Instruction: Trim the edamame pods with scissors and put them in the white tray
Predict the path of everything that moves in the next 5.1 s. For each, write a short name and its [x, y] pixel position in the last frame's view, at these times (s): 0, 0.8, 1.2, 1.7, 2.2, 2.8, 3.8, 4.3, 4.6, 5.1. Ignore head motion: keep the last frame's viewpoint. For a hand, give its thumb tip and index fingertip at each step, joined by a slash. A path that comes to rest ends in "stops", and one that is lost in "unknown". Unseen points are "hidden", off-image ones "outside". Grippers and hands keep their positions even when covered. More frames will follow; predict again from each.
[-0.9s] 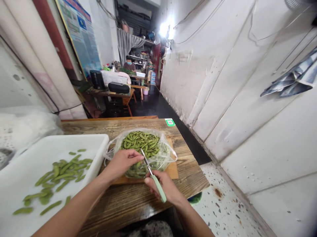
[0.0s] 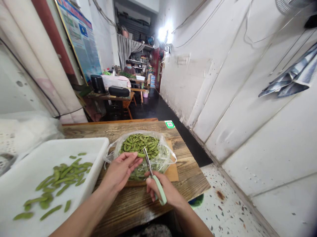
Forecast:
green edamame pod: hidden hidden hidden hidden [130, 152] [141, 150] [138, 164] [138, 157] [139, 160] [137, 163]
left hand: [138, 153]/[136, 156] [98, 143]/[99, 142] [128, 142]/[132, 144] [128, 144]/[130, 143] [128, 150]/[133, 150] [141, 150]/[142, 150] [143, 162]/[141, 166] [135, 158]/[135, 158] [138, 162]/[135, 163] [136, 162]/[131, 164]
right hand: [147, 179]/[144, 178] [149, 175]/[147, 176] [152, 178]/[149, 178] [150, 182]/[149, 180] [149, 182]/[149, 179] [147, 180]/[148, 177] [141, 186]/[147, 185] [146, 181]/[143, 180] [145, 181]/[143, 181] [145, 181]/[145, 185]

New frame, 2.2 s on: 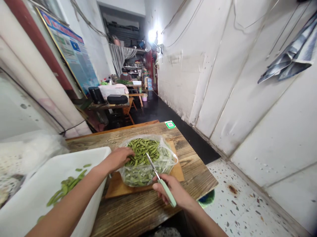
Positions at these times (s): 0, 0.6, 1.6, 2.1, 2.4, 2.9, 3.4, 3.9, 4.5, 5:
green edamame pod: [132, 157] [140, 155] [139, 169] [139, 163] [140, 165] [139, 168] [72, 171] stops
green edamame pod: hidden hidden hidden hidden hidden hidden hidden [134, 153] [143, 165] [141, 160]
left hand: [131, 156]/[136, 156] [141, 154]/[144, 155] [144, 166]/[143, 171] [137, 163]/[136, 163] [140, 167]/[137, 169] [138, 168]/[134, 169] [130, 155]/[130, 157] [139, 154]/[139, 153] [146, 166]/[146, 171] [143, 159]/[139, 159]
right hand: [152, 185]/[153, 183] [150, 184]/[152, 181] [146, 191]/[152, 188] [149, 185]/[148, 184] [148, 186]/[147, 185] [148, 185]/[150, 189] [152, 183]/[152, 183] [152, 183]/[152, 182] [151, 183]/[153, 186] [152, 181]/[149, 184]

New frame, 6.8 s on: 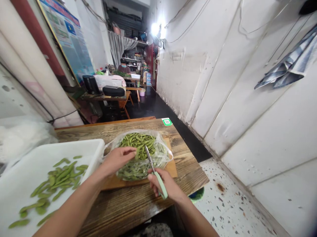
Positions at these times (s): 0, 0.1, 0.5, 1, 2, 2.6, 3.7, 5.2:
green edamame pod: [137, 153] [139, 156] [139, 158] [136, 162] [103, 153] hidden hidden hidden
left hand: [137, 152]/[139, 152] [139, 156]/[141, 156] [137, 159]/[140, 157] [138, 160]/[137, 160] [107, 155]/[105, 154] [124, 149]/[125, 154] [141, 158]/[139, 163] [123, 152]/[119, 158]
right hand: [147, 176]/[147, 175] [147, 176]/[146, 174] [143, 177]/[145, 176] [144, 176]/[145, 178] [143, 177]/[144, 180] [147, 177]/[148, 178] [142, 184]/[146, 183] [145, 177]/[145, 177]

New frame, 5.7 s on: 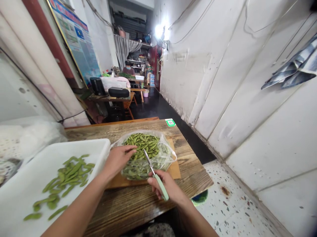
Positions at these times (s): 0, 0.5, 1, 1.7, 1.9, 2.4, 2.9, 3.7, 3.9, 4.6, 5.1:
green edamame pod: [135, 149] [141, 158] [136, 154] [140, 159] [139, 162] [118, 153] hidden hidden hidden hidden hidden
green edamame pod: hidden hidden hidden hidden hidden hidden hidden [143, 160] [141, 162] [140, 157] [105, 149]
left hand: [136, 150]/[138, 148] [144, 159]/[143, 161] [139, 152]/[138, 152] [144, 157]/[141, 160] [144, 159]/[140, 162] [121, 156]/[121, 153] [123, 153]/[120, 153] [145, 160]/[145, 162] [145, 160]/[143, 166] [141, 153]/[136, 156] [110, 149]/[108, 148]
right hand: [147, 180]/[148, 178] [146, 183]/[145, 179] [147, 177]/[147, 176] [144, 180]/[144, 183] [143, 182]/[145, 187] [147, 180]/[148, 184] [150, 179]/[150, 181] [145, 182]/[147, 182] [145, 182]/[148, 184] [146, 179]/[145, 183] [147, 178]/[146, 182]

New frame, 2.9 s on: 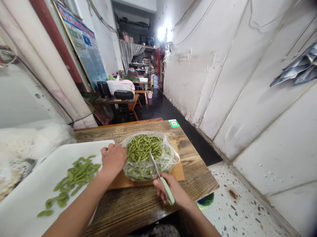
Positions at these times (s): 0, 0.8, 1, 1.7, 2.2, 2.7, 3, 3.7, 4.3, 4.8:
green edamame pod: hidden [146, 161] [145, 163] [143, 158] [110, 150] hidden hidden hidden hidden hidden
left hand: [127, 154]/[125, 154] [149, 161]/[148, 163] [148, 161]/[147, 167] [144, 154]/[140, 157] [114, 150]/[113, 149] [135, 160]/[136, 163] [136, 158]/[138, 159] [144, 159]/[147, 160] [144, 159]/[144, 160] [145, 158]/[141, 159]
right hand: [153, 181]/[153, 182] [149, 183]/[151, 183] [148, 183]/[151, 186] [149, 181]/[149, 185] [150, 180]/[150, 183] [152, 182]/[152, 182] [151, 182]/[151, 181] [148, 183]/[149, 182] [146, 186]/[151, 185] [150, 181]/[149, 181]

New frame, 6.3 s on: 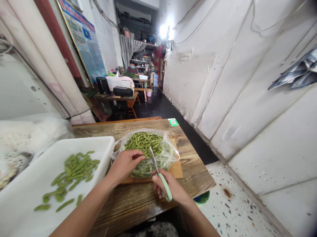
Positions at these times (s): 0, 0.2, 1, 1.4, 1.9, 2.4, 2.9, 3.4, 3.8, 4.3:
green edamame pod: [144, 156] [143, 158] [143, 161] [143, 156] [142, 154] [144, 157] [126, 153] hidden hidden hidden
green edamame pod: hidden hidden hidden hidden hidden hidden hidden hidden [143, 148] [146, 158]
left hand: [144, 156]/[145, 157] [145, 158]/[144, 160] [144, 161]/[144, 164] [145, 156]/[144, 157] [144, 153]/[142, 154] [146, 156]/[143, 159] [132, 152]/[130, 154] [138, 149]/[143, 148] [145, 148]/[144, 147] [147, 158]/[148, 159]
right hand: [152, 177]/[151, 176] [150, 179]/[149, 178] [147, 180]/[147, 182] [149, 176]/[150, 180] [149, 178]/[145, 179] [148, 179]/[145, 179] [150, 175]/[148, 179] [154, 174]/[151, 176] [154, 175]/[152, 175] [147, 182]/[149, 177]

